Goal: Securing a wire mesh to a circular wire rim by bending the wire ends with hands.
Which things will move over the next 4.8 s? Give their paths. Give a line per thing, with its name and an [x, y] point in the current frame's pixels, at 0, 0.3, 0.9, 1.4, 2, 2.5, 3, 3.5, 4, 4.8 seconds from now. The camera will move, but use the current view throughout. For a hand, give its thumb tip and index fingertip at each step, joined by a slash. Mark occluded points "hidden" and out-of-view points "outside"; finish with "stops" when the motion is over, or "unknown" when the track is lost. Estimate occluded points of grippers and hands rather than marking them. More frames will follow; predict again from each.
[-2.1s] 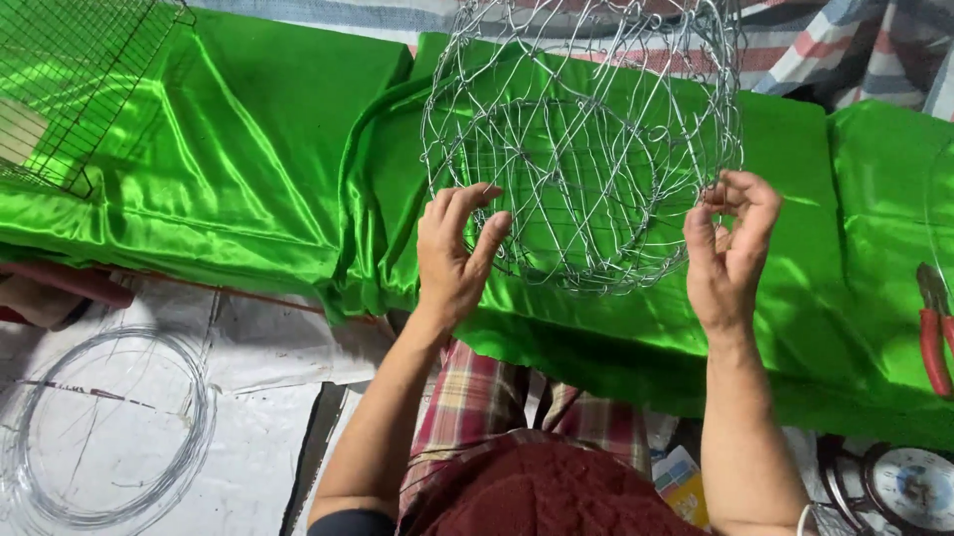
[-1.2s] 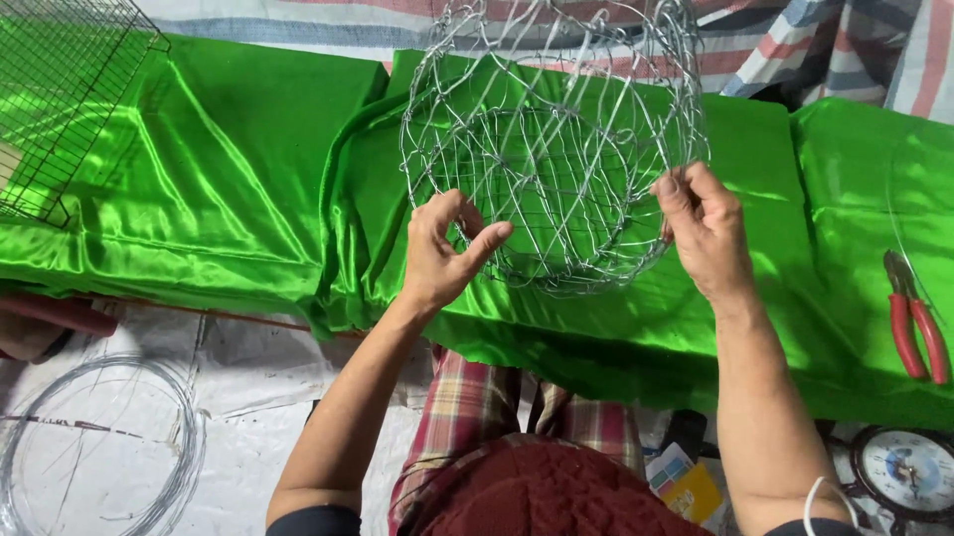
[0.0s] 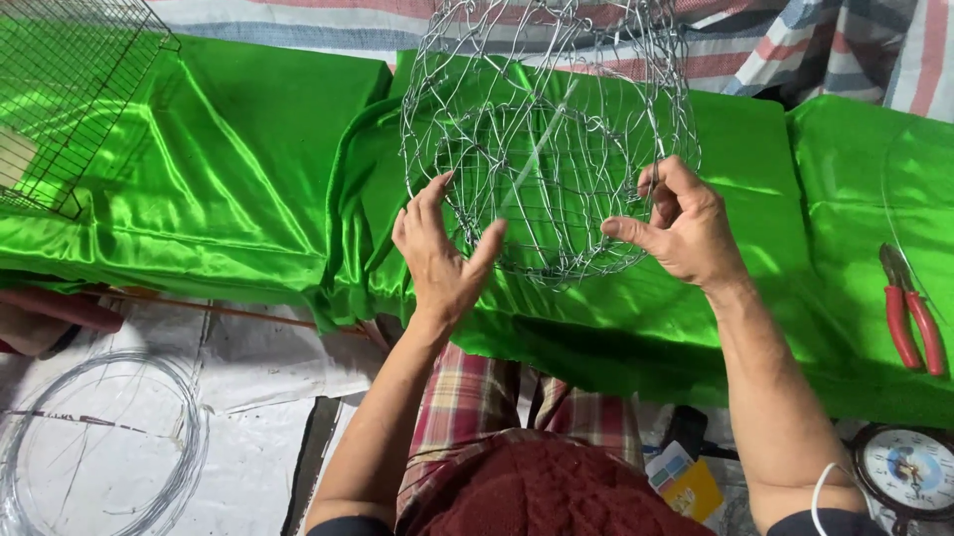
silver wire mesh basket: [549, 140] [547, 140] [551, 139] [596, 150] [534, 160] [536, 164] [533, 157] [539, 153] [521, 150] [512, 151]
left hand: [515, 226]/[450, 169] [540, 251]/[454, 169] [429, 207]/[385, 165] [431, 141]/[434, 113] [403, 159]/[372, 125] [521, 270]/[474, 219] [511, 259]/[475, 242] [512, 262]/[477, 247] [498, 240]/[477, 258] [459, 219]/[465, 255]
right hand: [605, 223]/[637, 189] [590, 231]/[640, 179] [681, 198]/[733, 138] [745, 187]/[757, 121] [585, 272]/[641, 191] [579, 270]/[639, 193] [583, 255]/[629, 208] [611, 251]/[663, 197] [547, 232]/[557, 69] [542, 195]/[532, 112]

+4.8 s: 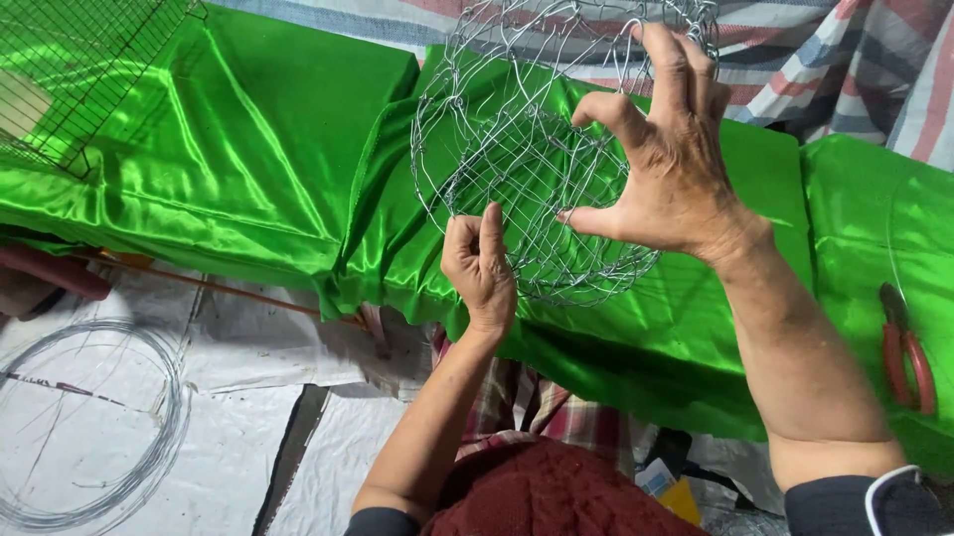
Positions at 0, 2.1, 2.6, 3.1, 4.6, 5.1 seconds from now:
silver wire mesh basket: [555, 149] [605, 134] [598, 131] [666, 127] [584, 168] [567, 172]
left hand: [493, 211]/[492, 247] [592, 90]/[539, 116] [604, 83]/[548, 104] [463, 190]/[442, 166] [480, 232]/[447, 183] [507, 221]/[510, 234]

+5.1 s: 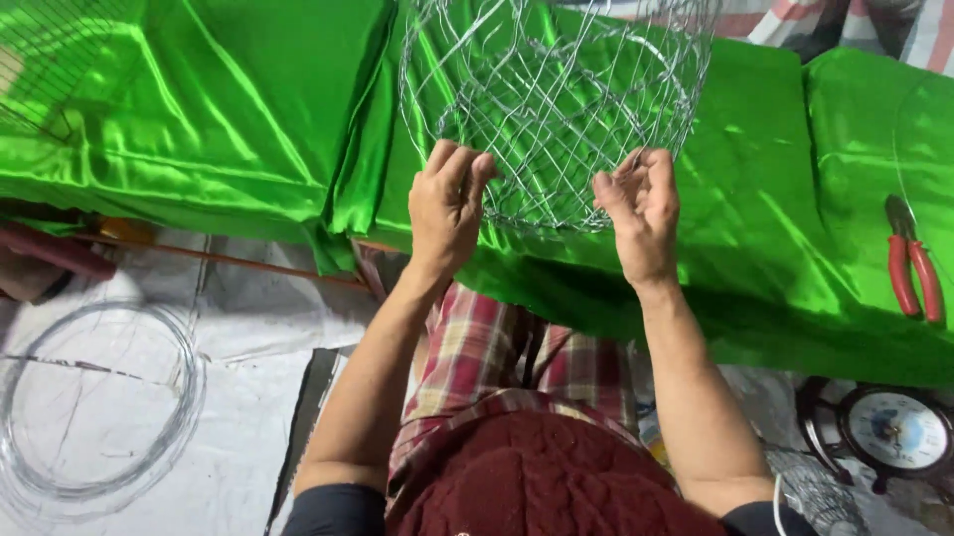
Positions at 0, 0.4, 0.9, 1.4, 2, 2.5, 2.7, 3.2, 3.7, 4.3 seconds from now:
silver wire mesh basket: [555, 101] [561, 85] [563, 71] [567, 87] [557, 72] [566, 72] [563, 82] [557, 84] [551, 82] [543, 71]
left hand: [491, 158]/[496, 174] [487, 177]/[490, 184] [518, 191]/[494, 189] [543, 209]/[507, 180] [593, 223]/[557, 177] [543, 202]/[509, 191] [519, 173]/[492, 180] [495, 159]/[482, 173] [487, 161]/[477, 181] [606, 174]/[605, 126]
right hand: [599, 174]/[618, 168] [601, 193]/[616, 195] [612, 191]/[627, 202] [592, 198]/[619, 193] [710, 108]/[699, 98] [701, 123]/[689, 141] [652, 154]/[659, 155] [587, 185]/[616, 153] [593, 179]/[612, 176] [641, 129]/[628, 134]

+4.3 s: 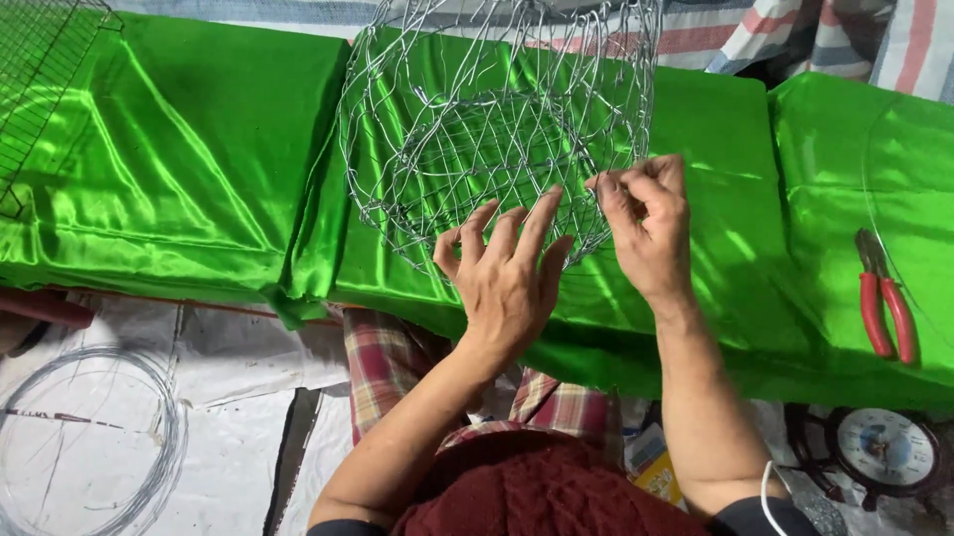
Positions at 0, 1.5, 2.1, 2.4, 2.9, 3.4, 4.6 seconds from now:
left hand: [564, 233]/[557, 190] [549, 214]/[539, 218] [485, 221]/[451, 168] [498, 240]/[455, 212] [497, 240]/[445, 218] [490, 233]/[445, 214] [474, 237]/[431, 200]
right hand: [600, 182]/[589, 185] [572, 151]/[590, 136] [534, 213]/[566, 182] [543, 204]/[578, 216] [553, 219]/[572, 207] [645, 167]/[642, 175] [641, 179]/[625, 194]

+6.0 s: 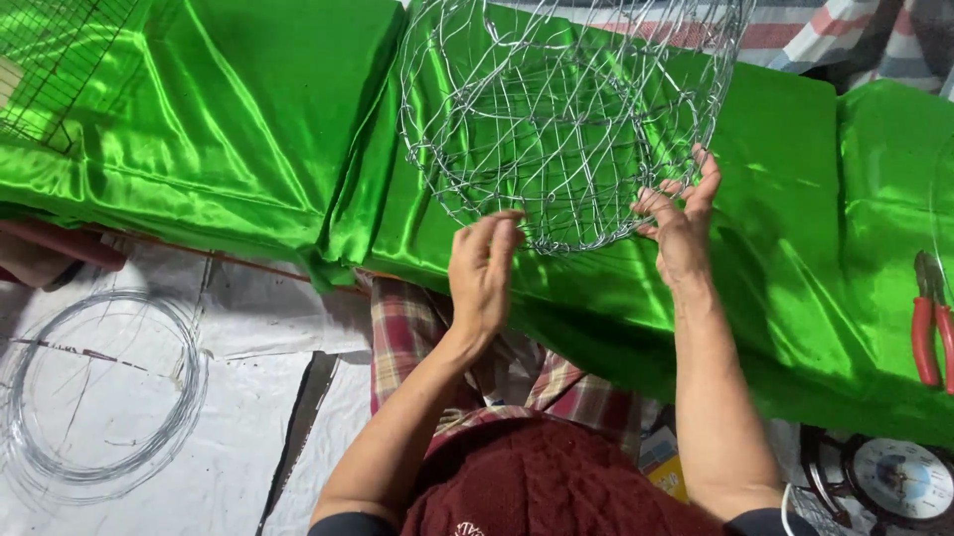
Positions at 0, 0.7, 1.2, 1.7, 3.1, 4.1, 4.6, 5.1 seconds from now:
silver wire mesh basket: [569, 113] [570, 116] [568, 119] [567, 123] [629, 60] [644, 124] [613, 145] [609, 150]
left hand: [512, 226]/[522, 218] [523, 217]/[522, 229] [452, 222]/[430, 199] [463, 175]/[468, 190] [367, 78]/[417, 48] [525, 153]/[490, 79] [518, 271]/[531, 207] [574, 266]/[512, 198]
right hand: [642, 184]/[701, 147] [632, 193]/[687, 155] [644, 191]/[694, 152] [646, 199]/[699, 156] [848, 122]/[818, 75] [762, 138]/[798, 26] [669, 155]/[758, 65] [621, 160]/[714, 63]

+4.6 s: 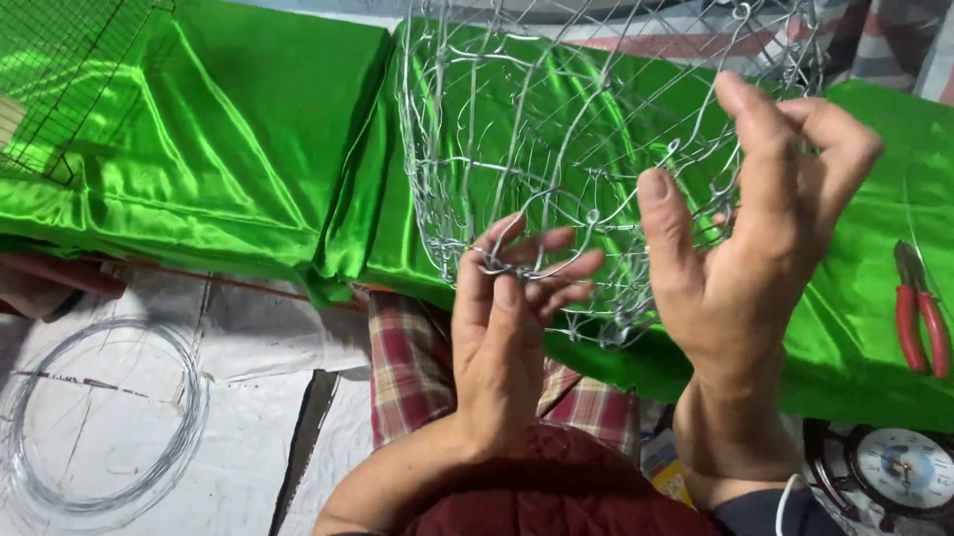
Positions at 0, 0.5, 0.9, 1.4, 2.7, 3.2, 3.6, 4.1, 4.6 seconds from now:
silver wire mesh basket: [596, 156] [593, 161] [598, 153] [592, 151] [620, 119] [626, 99] [623, 99] [625, 93] [609, 94]
left hand: [509, 282]/[520, 219] [564, 275]/[501, 211] [557, 279]/[509, 215] [555, 262]/[487, 165] [567, 201]/[585, 175] [599, 148]/[579, 42] [632, 167]/[609, 61] [569, 117]/[571, 23] [515, 176]/[520, 69]
right hand: [651, 164]/[729, 76] [605, 171]/[688, 76] [611, 175]/[704, 77] [589, 162]/[669, 45] [654, 202]/[742, 126] [683, 161]/[741, 70] [697, 133]/[750, 78] [714, 97]/[751, 41] [705, 71]/[737, 20]

